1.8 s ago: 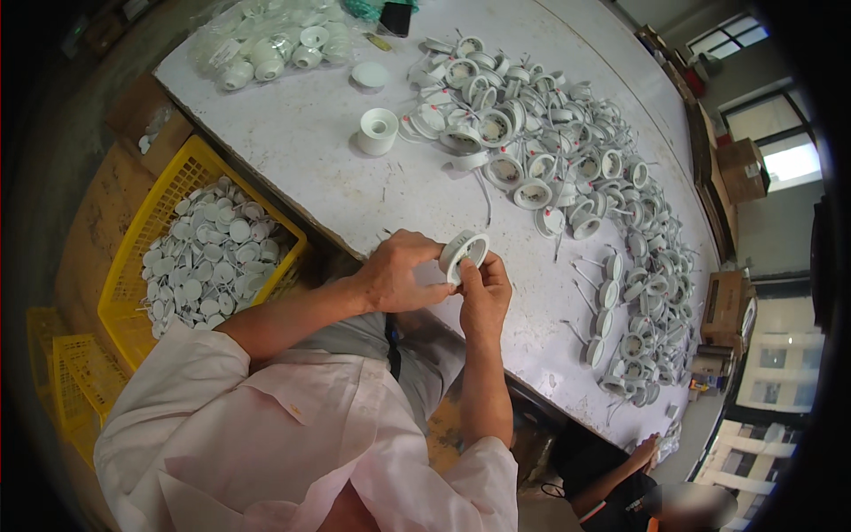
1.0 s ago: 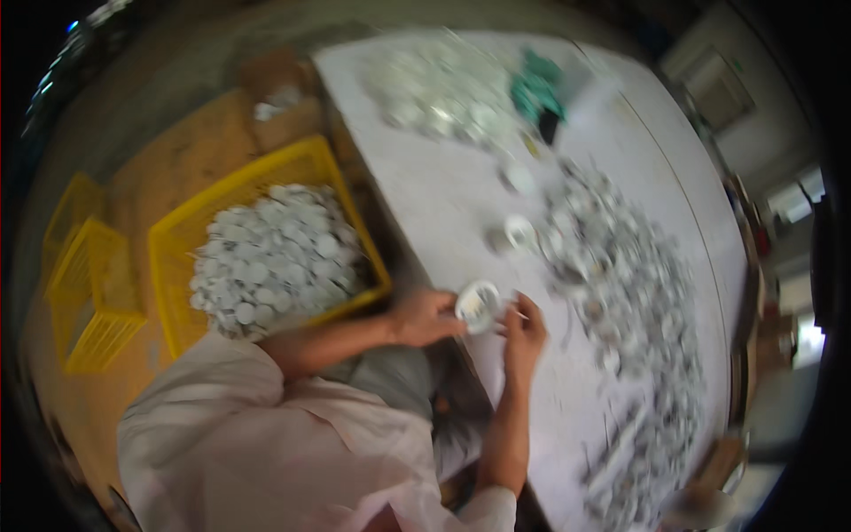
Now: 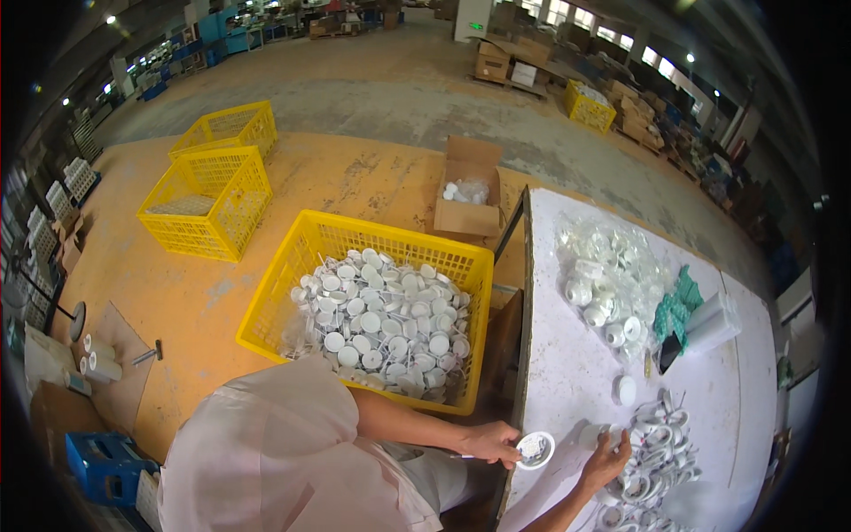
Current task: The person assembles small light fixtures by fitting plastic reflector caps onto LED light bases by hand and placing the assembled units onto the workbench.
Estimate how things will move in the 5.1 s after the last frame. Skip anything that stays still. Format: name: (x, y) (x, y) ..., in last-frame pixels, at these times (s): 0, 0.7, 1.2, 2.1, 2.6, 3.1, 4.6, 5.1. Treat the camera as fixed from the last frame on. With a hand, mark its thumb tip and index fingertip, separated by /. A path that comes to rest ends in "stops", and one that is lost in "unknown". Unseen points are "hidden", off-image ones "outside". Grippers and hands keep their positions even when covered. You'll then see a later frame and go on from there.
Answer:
white LED light base with wire: (535, 451) (558, 467) (555, 492) (543, 502) (541, 508) (536, 525) outside outside
white plastic reflector cap: (610, 436) (578, 486) (553, 495) (541, 501) (540, 507) (537, 525) outside hidden
left hand: (519, 458)/(523, 457) (538, 473)/(541, 471) (539, 491)/(535, 490) (531, 496)/(529, 492) (528, 500)/(527, 496) (520, 521)/(517, 519) outside outside
right hand: (607, 436)/(626, 433) (558, 486)/(598, 478) (527, 496)/(575, 485) (541, 507)/(544, 506) (536, 514)/(540, 513) outside/(535, 531) outside outside

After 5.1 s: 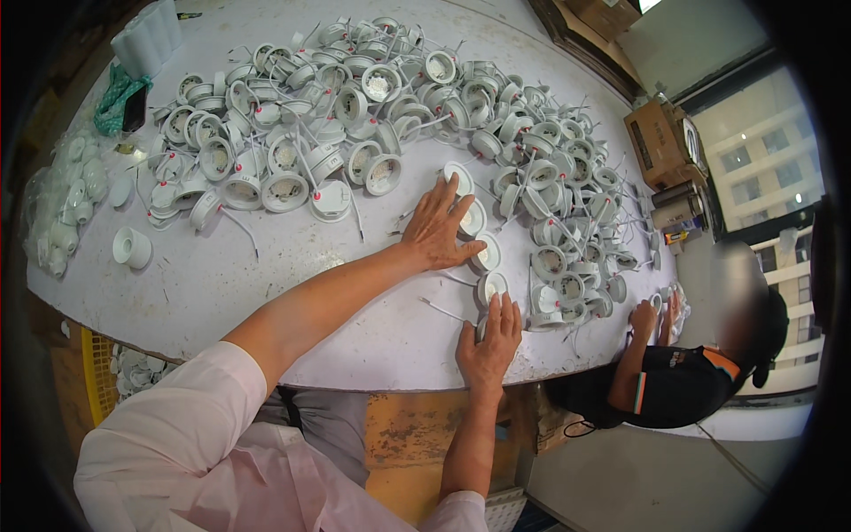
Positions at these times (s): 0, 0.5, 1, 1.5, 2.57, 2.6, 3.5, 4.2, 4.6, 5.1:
white LED light base with wire: (483, 329) (484, 313) hidden hidden (499, 310) stops
white LED light base with wire: hidden hidden hidden (473, 103) (274, 326) (273, 327) (146, 339) (143, 327) (154, 323) (175, 334)
white plastic reflector cap: (125, 246) (125, 246) (125, 246) (125, 246) (125, 246) (125, 246) (125, 246) (130, 237) (165, 304) (180, 331)
left hand: (480, 249)/(468, 195) (479, 231)/(472, 181) (338, 297)/(347, 258) (279, 307)/(276, 270) (298, 347)/(293, 316) (296, 346)/(291, 317) (164, 348)/(170, 333) (162, 338)/(165, 317) (168, 328)/(180, 318) (191, 336)/(204, 327)
right hand: (472, 329)/(496, 298) (474, 314)/(496, 281) (487, 170)/(495, 156) (473, 121)/(489, 121) (314, 298)/(324, 282) (312, 299)/(320, 285) (156, 264)/(163, 232) (143, 248)/(147, 208) (187, 318)/(182, 268) (202, 360)/(190, 302)

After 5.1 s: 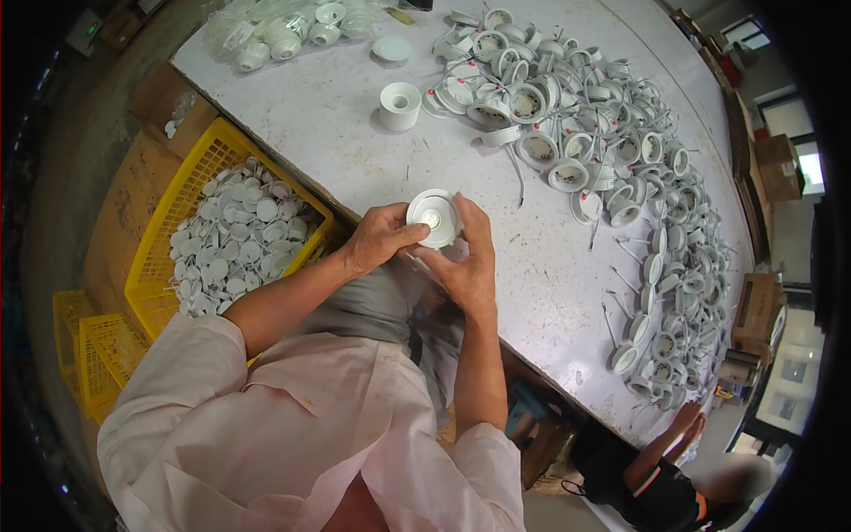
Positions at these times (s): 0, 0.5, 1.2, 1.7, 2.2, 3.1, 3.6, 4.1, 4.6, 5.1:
white LED light base with wire: (433, 218) (443, 230) (457, 239) (475, 256) (570, 343) (614, 385) stops
white plastic reflector cap: (433, 218) (443, 230) (457, 239) (477, 257) (571, 344) (615, 385) stops
white LED light base with wire: hidden hidden hidden hidden hidden hidden hidden (640, 234) (645, 239) (502, 277)
left hand: (425, 227)/(431, 226) (426, 238)/(431, 232) (444, 248)/(449, 241) (459, 260)/(462, 261) (522, 308)/(524, 298) (495, 292)/(502, 286) (476, 285)/(485, 279) (441, 295)/(447, 284) (433, 305)/(445, 284) (494, 275)/(504, 250)
right hand: (418, 253)/(454, 200) (451, 235)/(458, 220) (464, 241)/(470, 231) (459, 280)/(499, 240) (550, 347)/(582, 339) (604, 381)/(623, 384) (612, 289)/(641, 285) (624, 225)/(649, 220) (628, 243)/(662, 235) (487, 298)/(540, 249)

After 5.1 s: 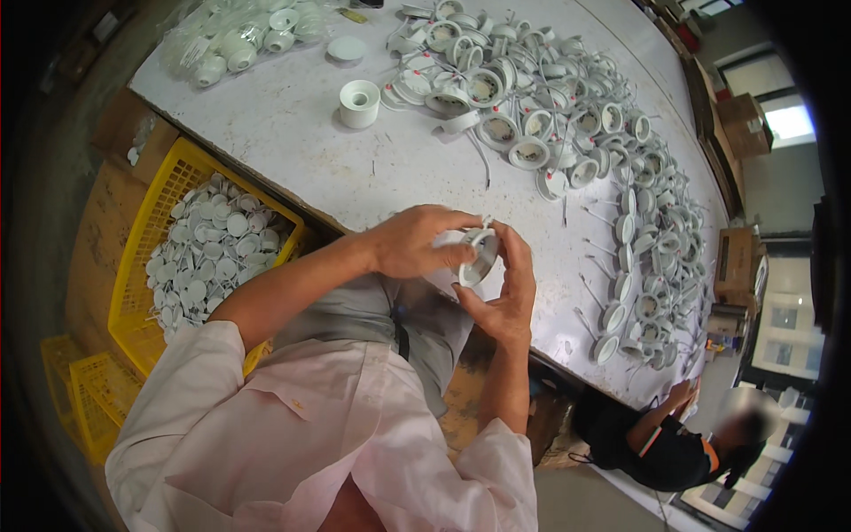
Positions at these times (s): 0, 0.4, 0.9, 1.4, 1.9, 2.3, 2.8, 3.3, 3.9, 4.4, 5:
white LED light base with wire: (477, 257) (462, 261) (461, 263) (456, 252) (402, 220) (352, 201) (343, 190) (351, 181) (367, 177) (388, 192) (405, 215)
white plastic reflector cap: (359, 96) (359, 96) (359, 96) (359, 96) (359, 96) (364, 95) (357, 91) (392, 126) (449, 166) (403, 203) (405, 216)
left hand: (470, 256)/(476, 231) (446, 239)/(450, 256) (445, 271)/(448, 244) (432, 276)/(440, 258) (392, 245)/(400, 231) (345, 228)/(354, 218) (337, 214)/(347, 200) (347, 198)/(360, 193) (360, 189)/(370, 192) (380, 199)/(391, 212) (392, 221)/(400, 220)
right hand: (466, 279)/(511, 225) (465, 290)/(494, 237) (466, 258)/(469, 238) (461, 250)/(458, 243) (435, 216)/(441, 205) (364, 115)/(392, 86) (353, 108)/(379, 77) (388, 148)/(412, 114) (438, 175)/(457, 161) (396, 228)/(425, 179) (420, 220)/(426, 202)

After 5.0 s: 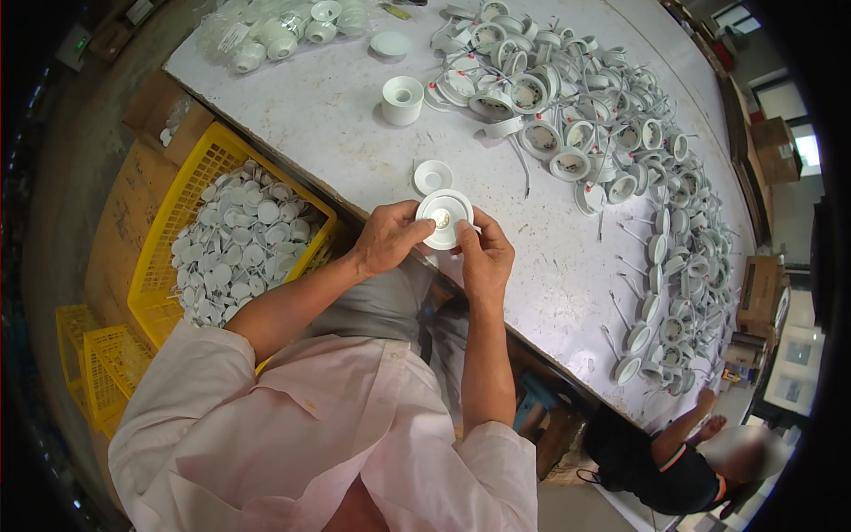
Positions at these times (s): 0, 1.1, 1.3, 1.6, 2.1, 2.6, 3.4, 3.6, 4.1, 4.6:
white LED light base with wire: (444, 218) (475, 232) (495, 243) (541, 287) (602, 377) (606, 373) stops
white plastic reflector cap: (444, 219) (477, 233) (497, 244) (544, 288) (603, 378) (608, 374) stops
left hand: (430, 223)/(438, 223) (462, 240)/(466, 237) (479, 249)/(482, 247) (530, 292)/(526, 286) (525, 290)/(525, 283) (518, 284)/(523, 280) (490, 247)/(504, 241) (490, 249)/(503, 241) (485, 252)/(500, 245) (487, 248)/(496, 244)
right hand: (459, 225)/(466, 207) (486, 243)/(503, 231) (490, 266)/(531, 235) (518, 303)/(558, 280) (592, 372)/(613, 383) (595, 367)/(619, 381) (633, 160)/(659, 183) (634, 157)/(657, 179) (637, 133)/(658, 151) (636, 155)/(656, 161)

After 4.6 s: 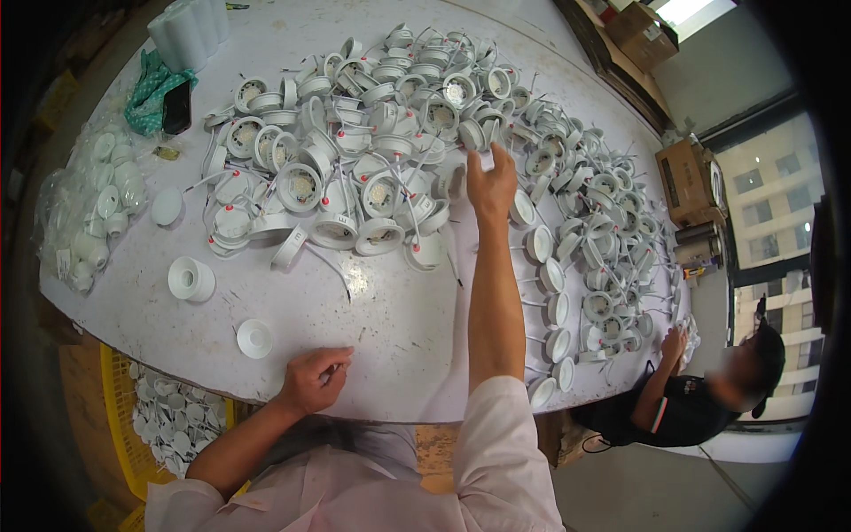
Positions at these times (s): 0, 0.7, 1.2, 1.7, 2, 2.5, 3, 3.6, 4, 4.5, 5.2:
white plastic reflector cap: (254, 338) (254, 338) (254, 338) (254, 338) (254, 338) (254, 338) (254, 338) (276, 323) (257, 380) (262, 376) (275, 372)
white LED light base with wire: hidden (585, 174) (418, 315) (333, 419) (309, 441) (308, 388) (293, 389) (246, 366) (252, 365) (265, 372) (277, 369)
left hand: (340, 365)/(346, 359) (344, 363)/(351, 353) (354, 390)/(339, 354) (303, 419)/(321, 392) (278, 435)/(309, 440) (302, 426)/(307, 400) (285, 418)/(290, 397) (241, 386)/(252, 376) (246, 383)/(264, 371) (257, 390)/(266, 378) (267, 382)/(273, 377)
right hand: (470, 155)/(499, 145) (575, 176)/(580, 185) (437, 342)/(427, 337) (367, 429)/(344, 438) (346, 434)/(318, 438) (312, 393)/(307, 359) (300, 388)/(288, 356) (282, 341)/(280, 300) (271, 400)/(255, 351) (275, 380)/(276, 343) (284, 369)/(286, 353)

